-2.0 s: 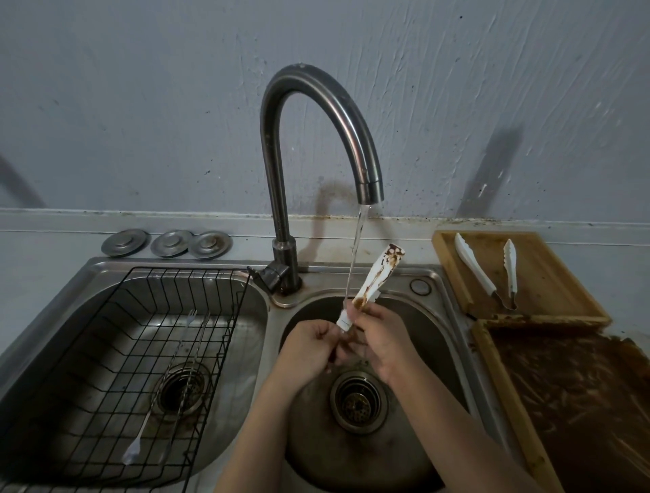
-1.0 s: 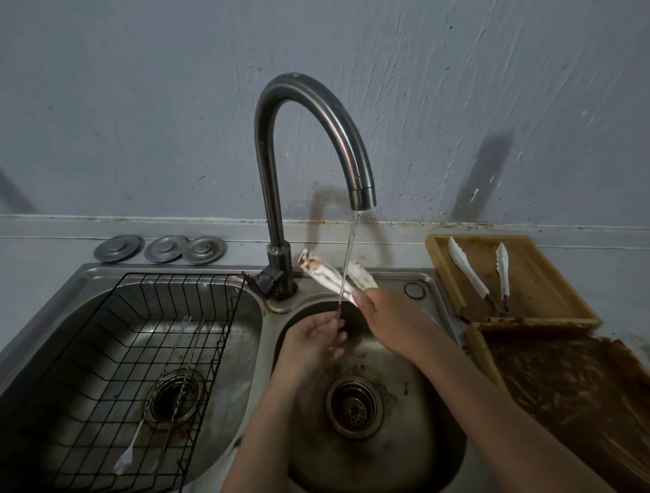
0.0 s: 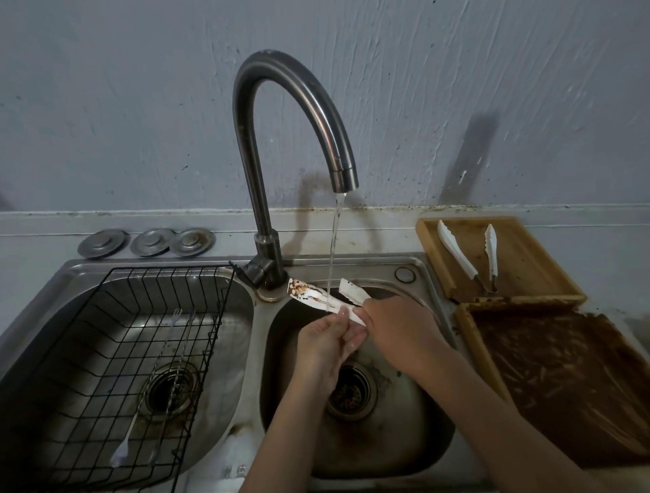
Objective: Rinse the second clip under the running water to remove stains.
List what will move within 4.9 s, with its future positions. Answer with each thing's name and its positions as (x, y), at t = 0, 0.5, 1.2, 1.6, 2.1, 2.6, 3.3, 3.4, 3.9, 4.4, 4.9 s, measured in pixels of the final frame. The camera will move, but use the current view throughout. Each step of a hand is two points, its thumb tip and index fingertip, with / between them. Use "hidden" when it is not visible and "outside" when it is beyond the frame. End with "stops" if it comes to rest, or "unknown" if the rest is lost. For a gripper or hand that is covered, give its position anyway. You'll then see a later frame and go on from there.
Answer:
white kitchen tongs: (349, 308) (350, 309) (360, 313) (360, 326) (366, 337) (365, 325) (380, 336) (386, 340) (381, 339) (378, 340) (380, 330)
left hand: (342, 307)/(360, 318) (326, 300)/(358, 313) (340, 307)/(337, 307) (346, 318)/(355, 315) (345, 317)/(348, 325) (321, 300)/(339, 312) (355, 337)/(358, 338) (347, 326)/(359, 339) (318, 311)/(349, 343) (310, 314)/(325, 329) (313, 300)/(317, 297)
right hand: (353, 302)/(365, 313) (356, 305)/(376, 324) (363, 324)/(372, 327) (358, 336)/(380, 320) (368, 327)/(393, 323) (357, 332)/(389, 307) (381, 359)/(402, 328) (392, 367)/(408, 332) (407, 384)/(403, 334) (404, 377)/(393, 318) (403, 332)/(396, 284)

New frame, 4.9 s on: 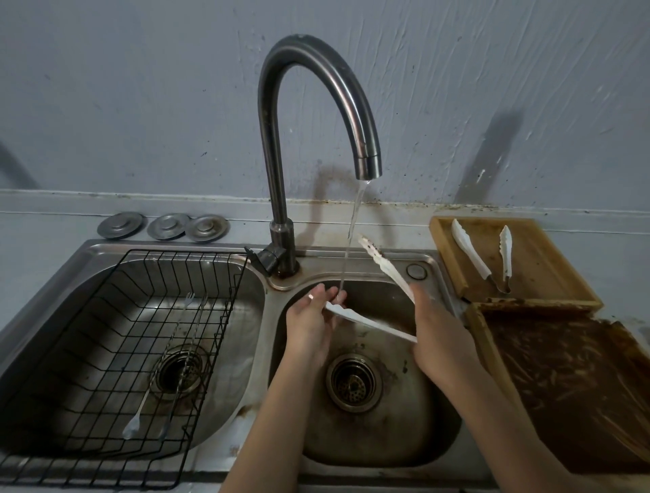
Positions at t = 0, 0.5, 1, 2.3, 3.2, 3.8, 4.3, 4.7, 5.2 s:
white kitchen tongs: (391, 323) (399, 316) (382, 317) (338, 283) (357, 295) (358, 313) (374, 324) (372, 331) (374, 325)
left hand: (325, 290)/(329, 287) (343, 305)/(347, 295) (356, 302)/(337, 286) (340, 301)/(352, 298) (364, 313)/(362, 299) (338, 299)/(350, 303) (354, 308)/(365, 317) (336, 302)/(360, 327) (347, 299)/(368, 323)
right hand: (414, 327)/(409, 279) (423, 310)/(430, 302) (391, 322)/(405, 307) (338, 288)/(348, 304) (356, 321)/(346, 320) (380, 316)/(373, 326) (401, 330)/(391, 338) (392, 317)/(391, 326) (376, 311)/(394, 325)

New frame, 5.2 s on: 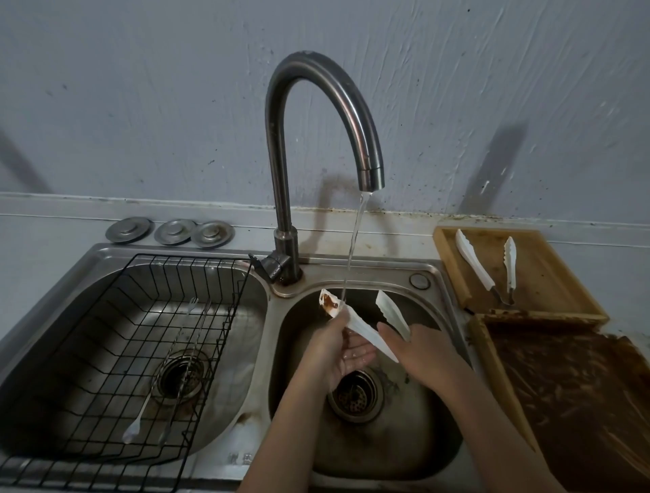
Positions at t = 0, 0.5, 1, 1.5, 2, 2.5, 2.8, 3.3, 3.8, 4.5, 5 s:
white kitchen tongs: (376, 334) (375, 339) (377, 338) (379, 338) (401, 323) (400, 328) (400, 327) (399, 326) (393, 330) (373, 332) (365, 329)
left hand: (349, 308)/(370, 333) (336, 307)/(368, 343) (329, 307)/(378, 349) (325, 305)/(382, 348) (332, 316)/(337, 314) (340, 330)/(340, 324) (338, 322)/(338, 306) (326, 284)/(336, 301) (332, 281)/(334, 307) (341, 290)/(347, 289) (348, 287)/(353, 293)
right hand: (378, 321)/(396, 335) (375, 346)/(395, 351) (383, 344)/(398, 344) (385, 346)/(400, 338) (394, 356)/(408, 314) (405, 346)/(415, 342) (410, 342)/(415, 344) (412, 327)/(413, 327) (397, 328)/(398, 337) (372, 337)/(381, 360) (376, 313)/(378, 357)

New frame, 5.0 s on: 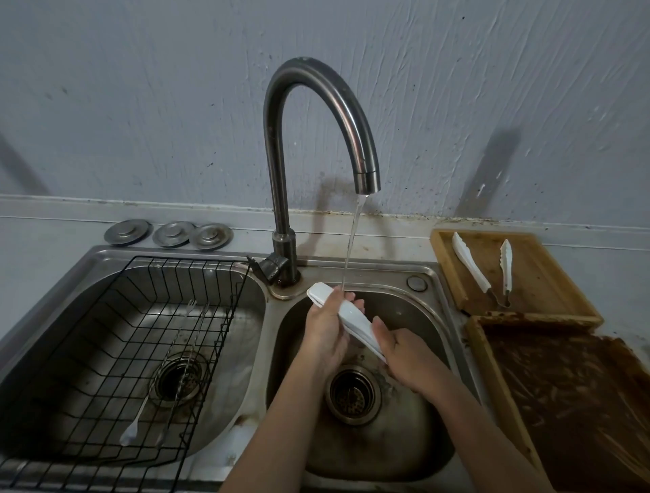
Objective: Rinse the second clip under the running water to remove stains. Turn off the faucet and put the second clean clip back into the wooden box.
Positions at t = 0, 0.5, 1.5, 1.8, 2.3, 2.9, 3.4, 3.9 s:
white kitchen tongs: (362, 330) (360, 329) (342, 307) (339, 315) (354, 331) (385, 320) (365, 330) (489, 261)
left hand: (345, 289)/(350, 295) (315, 296)/(316, 289) (294, 284)/(294, 276) (338, 270)/(334, 268) (300, 266)/(307, 282) (265, 260)/(260, 251) (280, 275)/(266, 254) (433, 266)/(452, 265)
right hand: (372, 315)/(375, 358) (362, 314)/(379, 351) (332, 295)/(356, 318) (336, 283)/(329, 327) (355, 296)/(341, 338) (386, 282)/(372, 331) (366, 318)/(377, 362) (480, 249)/(501, 254)

